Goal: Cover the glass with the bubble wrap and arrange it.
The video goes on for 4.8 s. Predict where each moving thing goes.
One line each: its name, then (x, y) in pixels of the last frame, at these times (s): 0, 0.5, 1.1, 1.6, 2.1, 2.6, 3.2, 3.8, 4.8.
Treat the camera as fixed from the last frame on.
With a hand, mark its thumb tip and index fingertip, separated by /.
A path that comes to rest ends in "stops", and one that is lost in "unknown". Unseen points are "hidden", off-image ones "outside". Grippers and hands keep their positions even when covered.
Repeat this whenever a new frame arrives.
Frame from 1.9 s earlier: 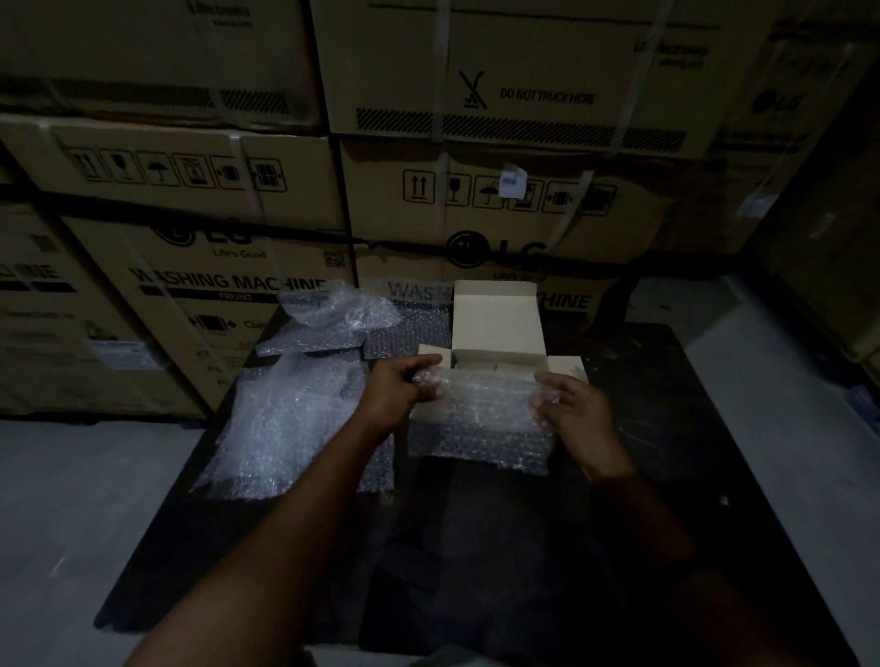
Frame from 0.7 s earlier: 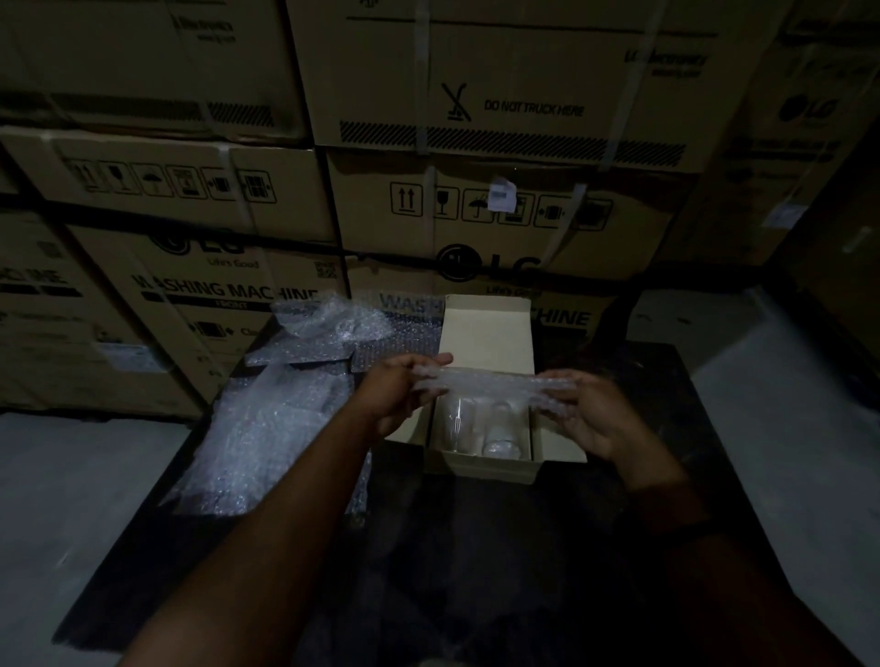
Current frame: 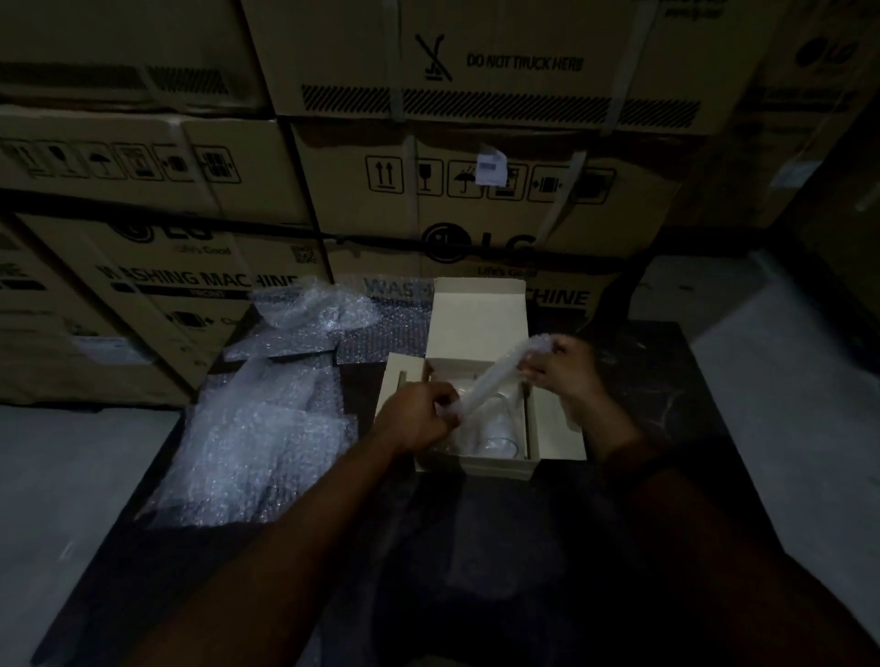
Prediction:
clear bubble wrap sheet: (495, 375) (477, 404) (476, 406) (478, 415) (476, 400) stops
clear bubble wrap sheet: (290, 459) (290, 459) (290, 459) (290, 459) (276, 461) (279, 444) (325, 454) (346, 464) (337, 417)
left hand: (458, 416)/(457, 407) (476, 455)/(468, 444) (489, 449)/(465, 439) (488, 457)/(462, 445) (348, 442)/(338, 450) (318, 454)/(322, 462) (251, 382)/(296, 394) (313, 457)/(319, 430) (299, 405)/(301, 392)
right hand: (529, 357)/(526, 348) (468, 380)/(484, 363) (496, 390)/(476, 365) (483, 405)/(476, 401) (435, 421)/(421, 394) (404, 480)/(391, 448) (360, 412)/(363, 406) (383, 456)/(399, 425) (379, 418)/(379, 402)

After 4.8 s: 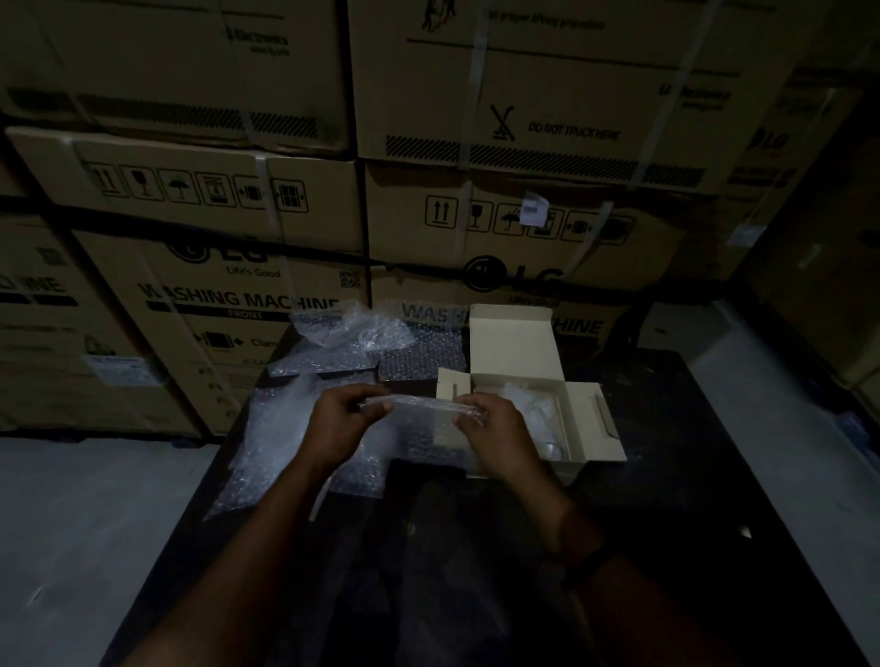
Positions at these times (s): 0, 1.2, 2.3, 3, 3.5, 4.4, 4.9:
clear bubble wrap sheet: (422, 414) (444, 413) (573, 412) (576, 426) stops
left hand: (388, 403)/(388, 391) (396, 421)/(413, 406) (553, 447)/(554, 443) (577, 466)/(575, 448) (593, 469)/(571, 454) (596, 476)/(569, 457) (599, 475)/(577, 446)
right hand: (457, 416)/(454, 403) (485, 422)/(477, 404) (582, 372)/(578, 382) (574, 399)/(556, 400) (567, 410)/(543, 405) (584, 405)/(553, 408) (581, 414)/(550, 419)

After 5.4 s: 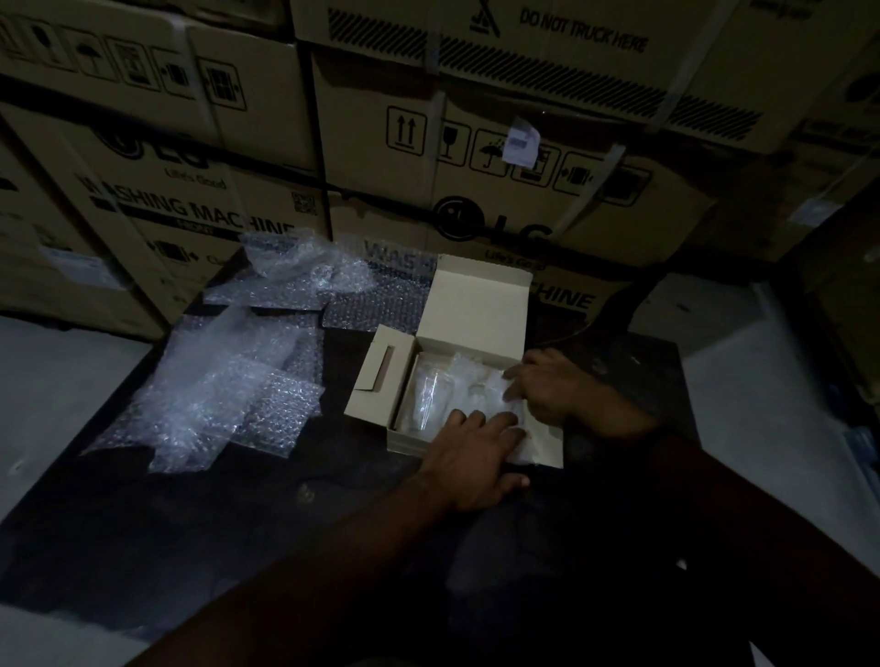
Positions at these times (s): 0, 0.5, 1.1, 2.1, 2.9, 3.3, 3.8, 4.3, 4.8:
clear bubble wrap sheet: (512, 414) (505, 414) (506, 414) (505, 419) (504, 422) (506, 431) (505, 428) (504, 421) (503, 429)
left hand: (526, 479)/(518, 431) (518, 482)/(498, 441) (521, 483)/(504, 451) (522, 478)/(493, 452) (523, 482)/(483, 444) (522, 482)/(487, 445) (523, 480)/(494, 451) (515, 478)/(491, 448) (510, 481)/(494, 455)
right hand: (527, 400)/(499, 395) (544, 399)/(511, 396) (539, 397)/(500, 384) (541, 401)/(504, 389) (527, 402)/(495, 399) (525, 414)/(495, 419) (521, 407)/(492, 404) (514, 395)/(496, 392) (547, 421)/(511, 427)

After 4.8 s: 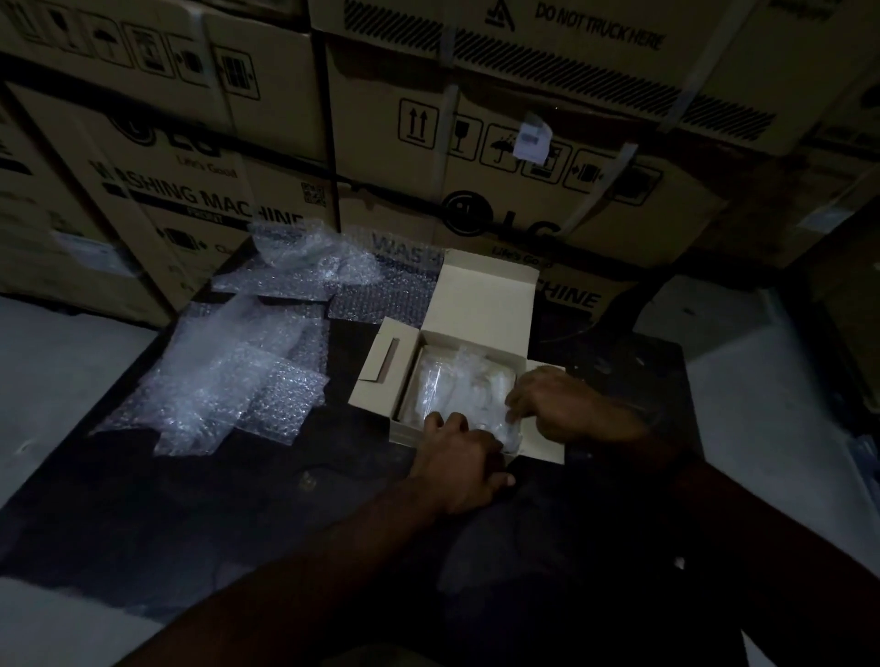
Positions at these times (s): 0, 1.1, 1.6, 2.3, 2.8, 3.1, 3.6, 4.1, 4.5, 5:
clear bubble wrap sheet: (278, 396) (278, 396) (278, 396) (278, 396) (278, 396) (278, 396) (267, 392) (268, 377) (305, 362) (317, 371)
left hand: (511, 475)/(496, 449) (520, 482)/(500, 451) (500, 481)/(482, 445) (467, 451)/(450, 421) (434, 461)/(432, 451) (299, 423)/(296, 413) (268, 424)/(270, 414) (261, 389)/(268, 394) (262, 338)/(277, 346) (269, 338)/(286, 342)
right hand: (550, 417)/(513, 422) (524, 404)/(502, 397) (520, 409)/(500, 409) (483, 384)/(458, 371) (476, 410)/(447, 402) (423, 422)/(399, 382) (373, 459)/(375, 421) (367, 454)/(366, 427) (291, 392)/(325, 347) (347, 397)/(339, 394)

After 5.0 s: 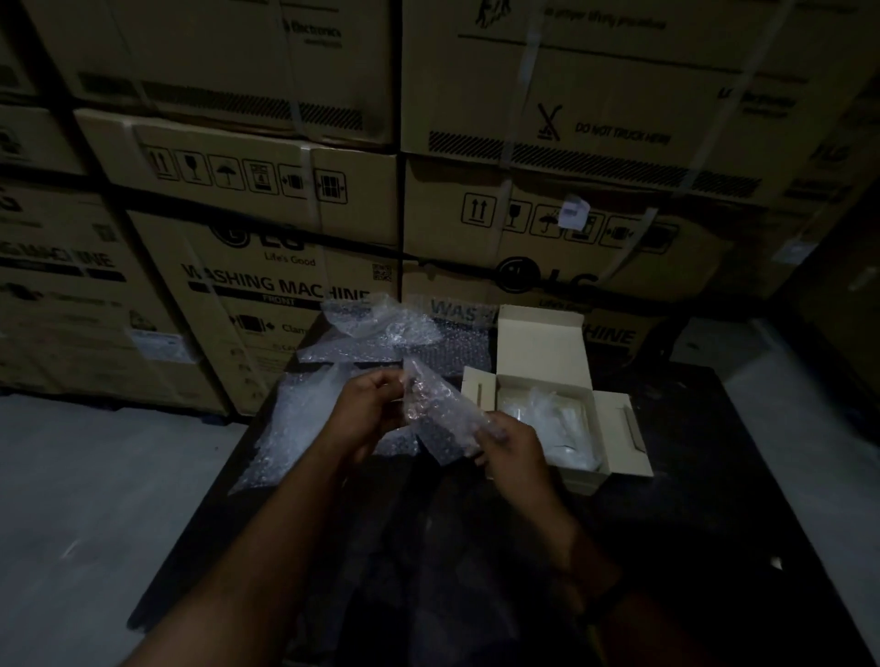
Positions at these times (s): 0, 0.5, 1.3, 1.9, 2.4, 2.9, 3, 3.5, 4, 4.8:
clear bubble wrap sheet: (443, 410) (470, 413) (494, 421) (514, 423) (551, 405) (569, 385) (575, 388) (568, 386) (533, 413) (519, 424)
left hand: (409, 383)/(419, 387) (434, 381)/(450, 396) (467, 414)/(467, 378) (479, 418)/(478, 368) (512, 358)/(508, 377) (524, 379)/(530, 373) (523, 379)/(534, 377) (537, 386)/(536, 380) (521, 433)/(515, 424) (550, 449)/(508, 434)
right hand: (473, 428)/(467, 426) (500, 430)/(497, 420) (546, 395)/(519, 405) (538, 423)/(544, 386) (575, 379)/(570, 381) (595, 395)/(595, 380) (604, 397)/(601, 382) (598, 368)/(592, 365) (546, 388)/(535, 377) (510, 401)/(498, 394)

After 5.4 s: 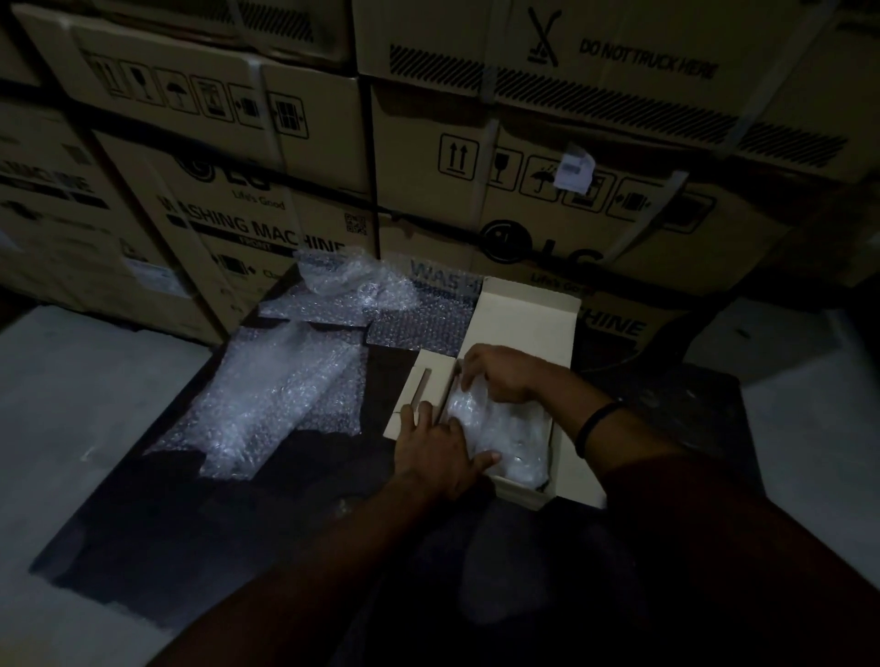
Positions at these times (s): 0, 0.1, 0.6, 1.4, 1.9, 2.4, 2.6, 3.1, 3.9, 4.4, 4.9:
left hand: (497, 450)/(449, 427) (492, 448)/(452, 430) (480, 461)/(449, 431) (476, 483)/(455, 439) (496, 464)/(451, 422) (482, 472)/(445, 437) (485, 475)/(455, 419) (477, 467)/(446, 443) (487, 465)/(444, 428) (486, 459)/(447, 436) (492, 465)/(449, 417)
right hand: (497, 390)/(467, 389) (490, 393)/(461, 390) (455, 398)/(451, 389) (458, 391)/(451, 389) (491, 397)/(472, 393) (472, 392)/(450, 390) (470, 394)/(450, 389) (466, 399)/(448, 399) (477, 408)/(450, 394) (476, 402)/(455, 389) (472, 405)/(457, 395)

